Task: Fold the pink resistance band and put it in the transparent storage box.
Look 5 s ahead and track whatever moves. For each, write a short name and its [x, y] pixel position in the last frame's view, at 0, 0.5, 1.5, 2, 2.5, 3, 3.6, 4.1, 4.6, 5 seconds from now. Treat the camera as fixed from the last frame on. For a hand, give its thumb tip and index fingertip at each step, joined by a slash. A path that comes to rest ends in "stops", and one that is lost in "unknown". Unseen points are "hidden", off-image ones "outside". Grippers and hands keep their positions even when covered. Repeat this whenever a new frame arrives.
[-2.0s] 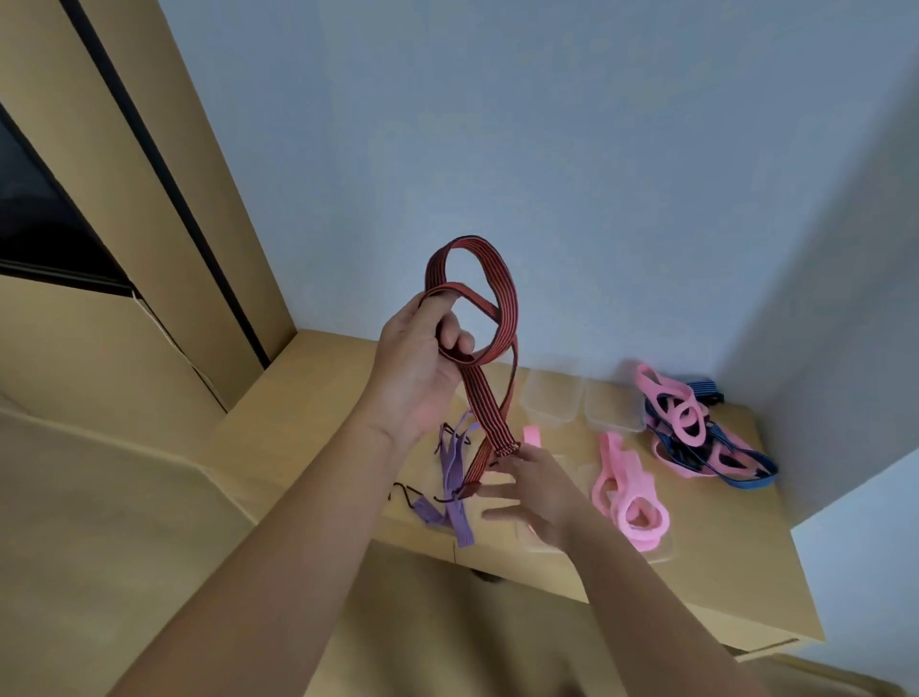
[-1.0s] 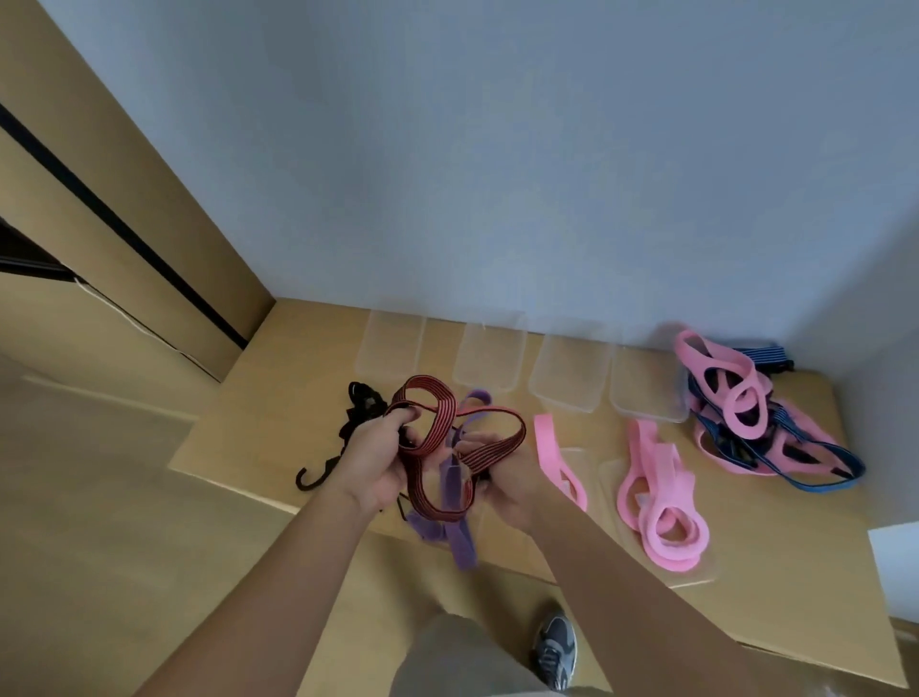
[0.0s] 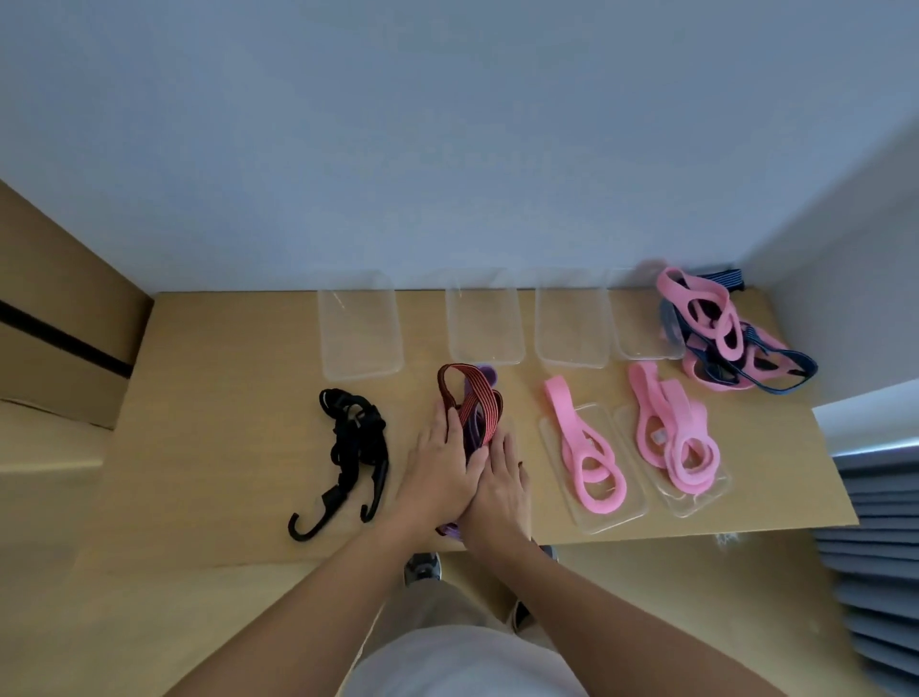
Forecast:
red striped bungee strap: [471, 410] [470, 414] [437, 438] stops
pink figure-eight resistance band: [704, 309] [704, 309] [704, 309] [704, 309] [704, 309] [713, 315] [811, 296] [914, 280] [892, 303] [823, 334]
left hand: [481, 444]/[449, 404] [465, 438]/[456, 398] [550, 401]/[520, 388] [723, 373]/[669, 346] [738, 321]/[719, 311] [672, 288]/[672, 277] [798, 242]/[787, 257] outside [903, 275]/[870, 297] [811, 283]/[790, 292]
right hand: [438, 495]/[485, 424] [482, 451]/[469, 447] [592, 420]/[588, 408] [764, 401]/[762, 395] [783, 369]/[796, 378] [786, 350]/[777, 350] [820, 323]/[823, 282] [888, 268]/[885, 276] [895, 282]/[897, 289] [823, 303]/[821, 307]

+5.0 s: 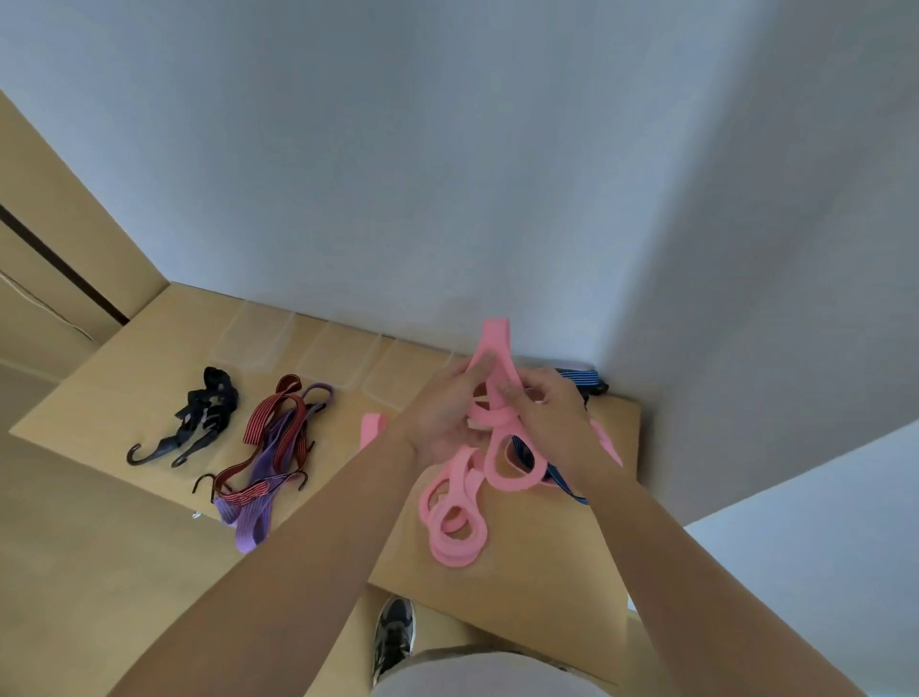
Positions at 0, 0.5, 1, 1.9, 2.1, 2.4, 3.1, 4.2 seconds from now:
pink figure-eight resistance band: [500, 405] [409, 411] [370, 447] [375, 475] [380, 476] [380, 475] [372, 487] [367, 474]
blue striped bungee strap: [553, 446] [557, 423] [556, 416] [583, 370] [588, 372] [604, 374] [605, 330] [616, 356]
left hand: [495, 356]/[509, 369] [405, 360]/[421, 363] [366, 399]/[379, 408] [365, 444]/[374, 454] [363, 445]/[376, 441] [365, 450]/[378, 440] [388, 430]/[393, 425] [609, 492]/[612, 520]
right hand: [502, 376]/[486, 375] [507, 443]/[524, 441] [510, 430]/[525, 436] [586, 384]/[586, 400] [590, 374]/[588, 388] [608, 362]/[605, 382] [608, 302]/[603, 313] [652, 317]/[627, 314]

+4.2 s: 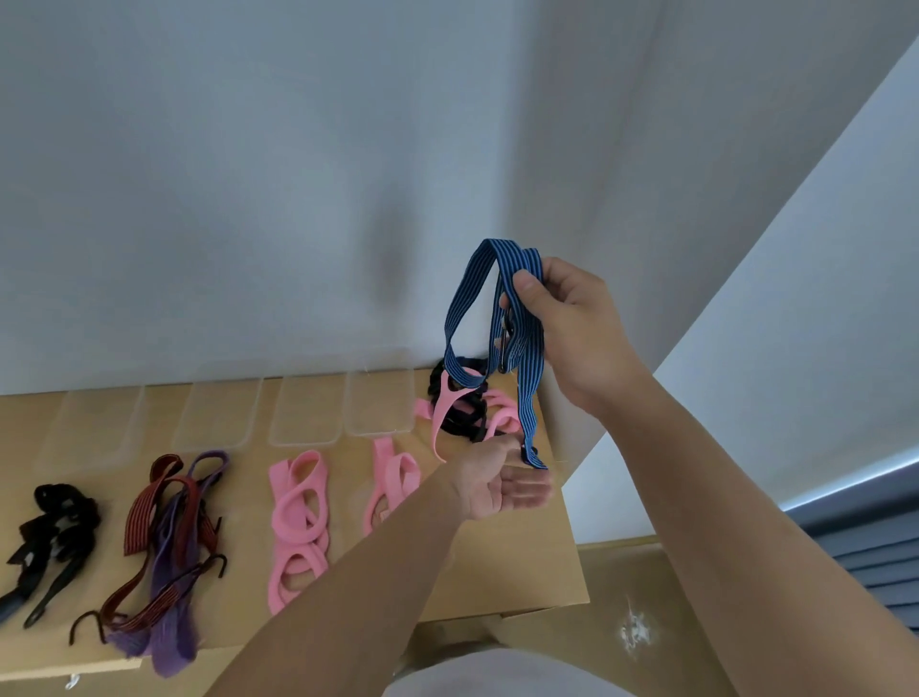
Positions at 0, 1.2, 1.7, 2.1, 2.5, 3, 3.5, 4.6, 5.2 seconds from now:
blue striped bungee strap: [503, 319] [518, 417] [413, 426] [198, 502] [80, 547] [158, 504] [155, 493] [169, 511] [169, 511]
left hand: [530, 442]/[540, 466] [500, 413]/[500, 387] [227, 494]/[203, 450] outside outside outside [37, 517]/[52, 473] [143, 539]/[175, 471] [325, 591]/[329, 516]
right hand: [521, 276]/[502, 279] [514, 386]/[500, 380] [416, 379]/[398, 393] [203, 453]/[190, 465] [82, 505]/[85, 519] [164, 505]/[162, 519] [159, 507]/[157, 502] [216, 534]/[261, 515] [397, 614]/[429, 563]

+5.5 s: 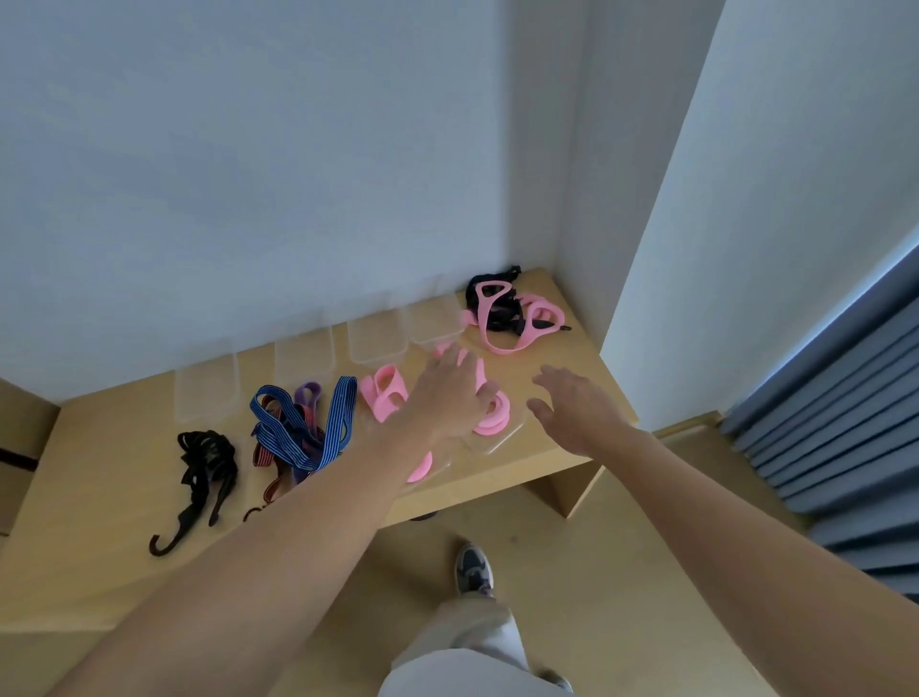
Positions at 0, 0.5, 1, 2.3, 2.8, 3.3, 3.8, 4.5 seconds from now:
pink resistance band with handles: [513, 318] [513, 318] [512, 319] [439, 275] [392, 305] [390, 380] [389, 399] [407, 383]
black bungee strap with hooks: [495, 302] [495, 302] [495, 302] [490, 292] [488, 268] [485, 262] [500, 284] [502, 221]
left hand: [493, 381]/[475, 357] [503, 332]/[499, 332] [509, 333]/[506, 329] [450, 242]/[445, 228] [388, 254]/[405, 257] [380, 363]/[391, 353] [388, 393]/[388, 396] [412, 400]/[409, 398]
right hand: [531, 397]/[534, 374] [535, 330]/[534, 318] [547, 312]/[543, 313] [502, 301]/[502, 308] [498, 227]/[497, 228] [497, 217]/[495, 216] [494, 269]/[511, 276] [517, 157]/[504, 170]

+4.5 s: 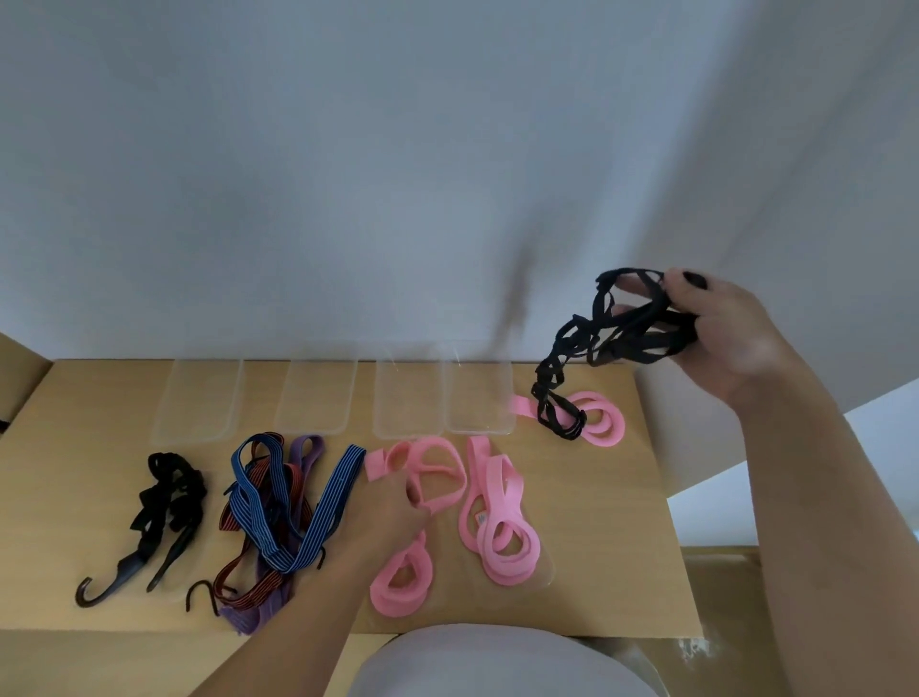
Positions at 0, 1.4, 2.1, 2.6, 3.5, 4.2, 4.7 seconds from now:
pink resistance band with handles: [424, 481] [417, 515] stops
black bungee strap with hooks: [610, 338] [687, 296] [417, 362] [182, 614] [131, 498] [142, 476] [157, 486]
left hand: [422, 509]/[419, 509] [522, 511]/[495, 468] [419, 520]/[408, 550] [59, 583]/[95, 563] [12, 540]/[20, 499] [35, 496]/[74, 454] [59, 475]/[94, 436]
right hand: [668, 273]/[641, 284] [871, 128]/[832, 167] [452, 222]/[452, 292] [90, 679]/[85, 608] [91, 488]/[103, 485] [105, 491]/[155, 471] [145, 499]/[186, 471]

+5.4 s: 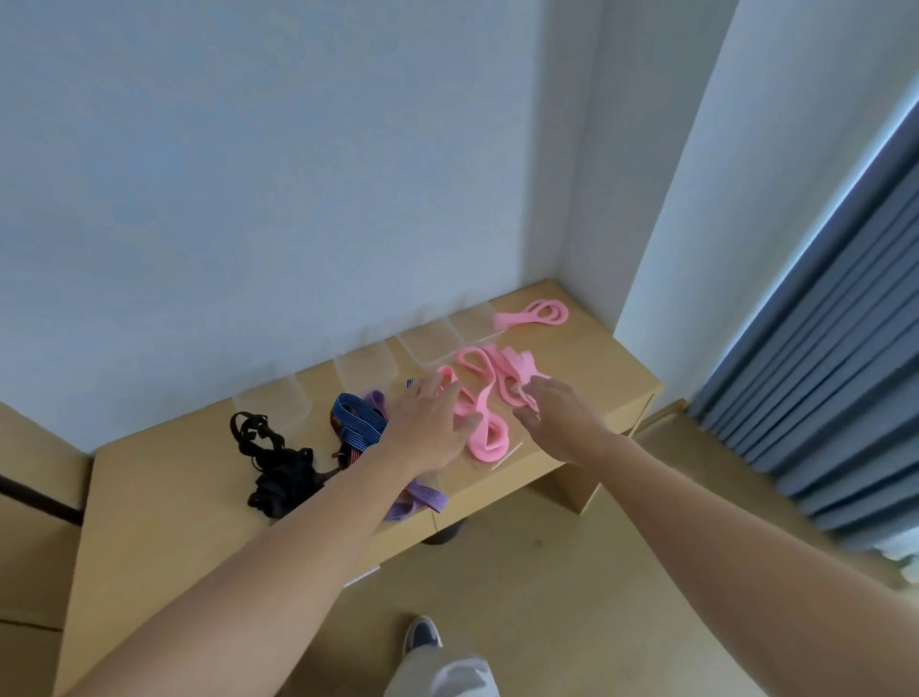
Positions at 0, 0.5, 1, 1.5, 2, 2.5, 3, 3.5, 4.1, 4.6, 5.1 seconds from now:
pink figure-eight resistance band: [533, 313] [533, 313] [533, 313] [523, 324] [535, 318] [530, 322] [529, 359] [532, 352] [562, 305] [569, 265] [572, 195]
left hand: [478, 411]/[458, 380] [527, 328]/[508, 313] [510, 312]/[501, 298] [509, 302]/[491, 290] [511, 305]/[496, 297] [538, 314]/[537, 317] [537, 360]/[543, 366] [534, 354]/[524, 351] [568, 293]/[577, 300] [567, 222]/[576, 238] [574, 159]/[576, 162]
right hand: [519, 408]/[524, 393] [550, 335]/[552, 320] [534, 317]/[534, 305] [532, 326]/[524, 316] [544, 313]/[528, 311] [526, 301]/[530, 314] [529, 347]/[536, 352] [548, 343]/[546, 340] [569, 286]/[574, 290] [576, 218]/[577, 221] [591, 157]/[583, 150]

